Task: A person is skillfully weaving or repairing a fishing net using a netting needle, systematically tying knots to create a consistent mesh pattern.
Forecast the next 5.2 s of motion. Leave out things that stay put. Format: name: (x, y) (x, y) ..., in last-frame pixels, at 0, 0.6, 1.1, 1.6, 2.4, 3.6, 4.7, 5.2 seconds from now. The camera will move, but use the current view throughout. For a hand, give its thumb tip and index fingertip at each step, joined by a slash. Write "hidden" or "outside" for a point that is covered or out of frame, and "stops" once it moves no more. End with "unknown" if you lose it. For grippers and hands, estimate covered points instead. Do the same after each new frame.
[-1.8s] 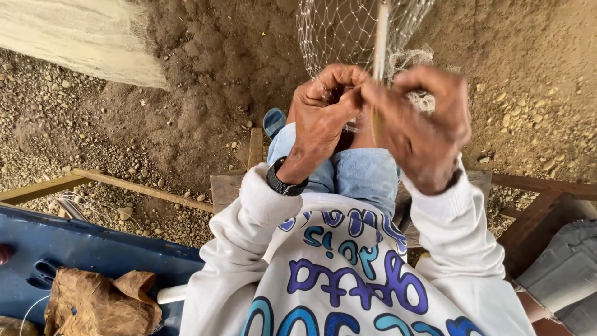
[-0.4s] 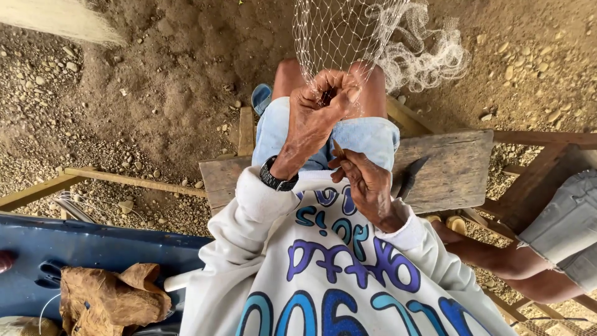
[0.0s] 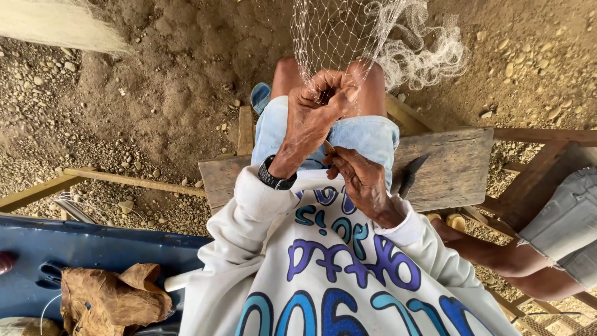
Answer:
wooden netting needle: (331, 149) (384, 151) (339, 172) (287, 205) (405, 40) (340, 209) (348, 91) hidden
white mesh fishing net: (338, 45) (321, 38) (332, 54) (317, 42) (304, 19) (305, 12) (307, 28) (297, 23)
left hand: (350, 102)/(354, 91) (334, 84)/(337, 79) (320, 97)/(355, 89) (344, 104)/(341, 79) (336, 79)/(330, 78) (327, 59)/(327, 48) (329, 85)/(336, 73) (322, 78)/(325, 72)
right hand: (338, 159)/(329, 149) (389, 165)/(379, 152) (341, 197)/(340, 166) (314, 194)/(289, 180) (394, 32)/(394, 32) (349, 213)/(334, 213) (353, 97)/(356, 82) unknown

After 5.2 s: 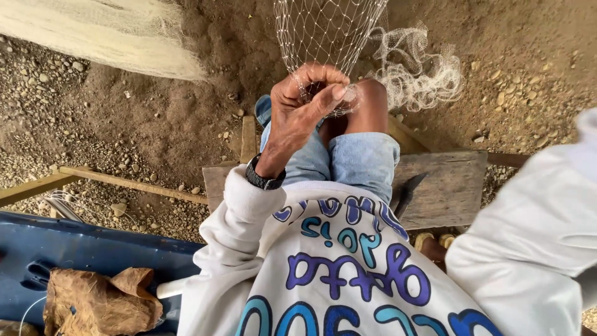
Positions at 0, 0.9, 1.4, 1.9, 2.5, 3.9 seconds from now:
wooden netting needle: hidden hidden (390, 87) (416, 85) (465, 80) (479, 132)
white mesh fishing net: (323, 37) (322, 31) (322, 34) (321, 34) (335, 42) (327, 30)
left hand: (343, 89)/(345, 83) (344, 74)/(350, 63) (337, 84)/(349, 75) (335, 80)/(345, 70) (349, 95)/(356, 85) (336, 78)/(352, 79)

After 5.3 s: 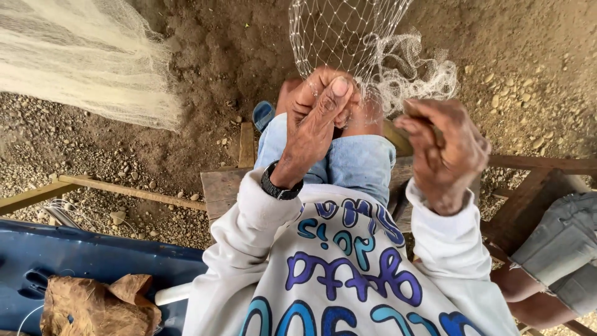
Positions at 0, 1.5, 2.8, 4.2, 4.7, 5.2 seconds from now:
wooden netting needle: (415, 116) (500, 227) (450, 100) hidden hidden (564, 142)
white mesh fishing net: (338, 39) (338, 34) (331, 33) (334, 33) (336, 33) (309, 15)
left hand: (342, 87)/(352, 95) (346, 86)/(360, 79) (337, 77)/(349, 73) (348, 82)/(353, 72) (352, 82)/(354, 73) (315, 51)/(322, 41)
right hand: (417, 112)/(416, 105) (525, 247)/(521, 233) (398, 114)/(389, 121) unknown

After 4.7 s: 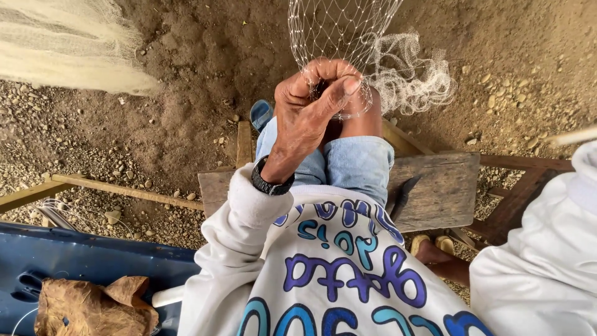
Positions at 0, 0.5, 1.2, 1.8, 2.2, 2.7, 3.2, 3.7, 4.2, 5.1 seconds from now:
wooden netting needle: hidden (562, 142) (452, 34) outside (385, 29) (526, 175) (434, 169) (382, 189) (384, 203) hidden
white mesh fishing net: (336, 35) (308, 17) (301, 14) (300, 18) (320, 18) (304, 13) (342, 41) (345, 52) (336, 66) (318, 32)
left hand: (352, 85)/(355, 77) (314, 55)/(322, 44) (312, 68)/(320, 56) (312, 73)/(323, 62) (335, 81)/(332, 68) (323, 76)/(317, 67) (344, 90)/(344, 92) (361, 104)/(360, 92) (357, 118)/(354, 110) (341, 88)/(340, 94)

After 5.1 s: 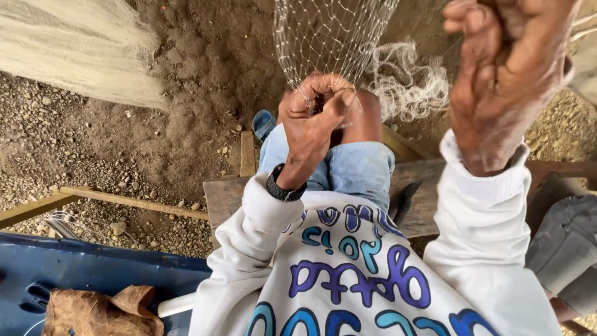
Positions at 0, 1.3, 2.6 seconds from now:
wooden netting needle: hidden (545, 133) (341, 209)
white mesh fishing net: (328, 42) (336, 36) (358, 49)
left hand: (350, 93)/(349, 99) (361, 91)/(357, 81) (359, 94)/(356, 95)
right hand: (476, 34)/outside (510, 184)/(561, 161) (352, 226)/(336, 224)

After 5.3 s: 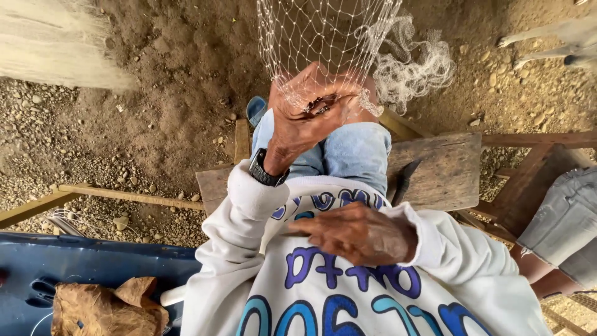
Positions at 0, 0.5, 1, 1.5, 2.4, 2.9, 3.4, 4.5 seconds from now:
wooden netting needle: (303, 231) (347, 157) (407, 53) (444, 38) (394, 49) (352, 180) hidden (374, 69)
white mesh fishing net: (322, 45) (307, 28) (322, 23) (308, 23) (314, 25) (310, 17) (329, 33) (309, 9)
left hand: (351, 105)/(329, 71) (343, 78)/(337, 72) (353, 84)/(346, 82) (339, 83)/(335, 76) (346, 79)/(341, 73) (334, 66)/(338, 62) (362, 94)/(359, 84) (322, 50)/(329, 40)
right hand: (323, 215)/(288, 226) outside (399, 50)/(391, 50) (432, 39)/(432, 39) (385, 45)/(381, 45) (368, 195)/(357, 176) (379, 183)/(365, 178) (337, 91)/(348, 81)

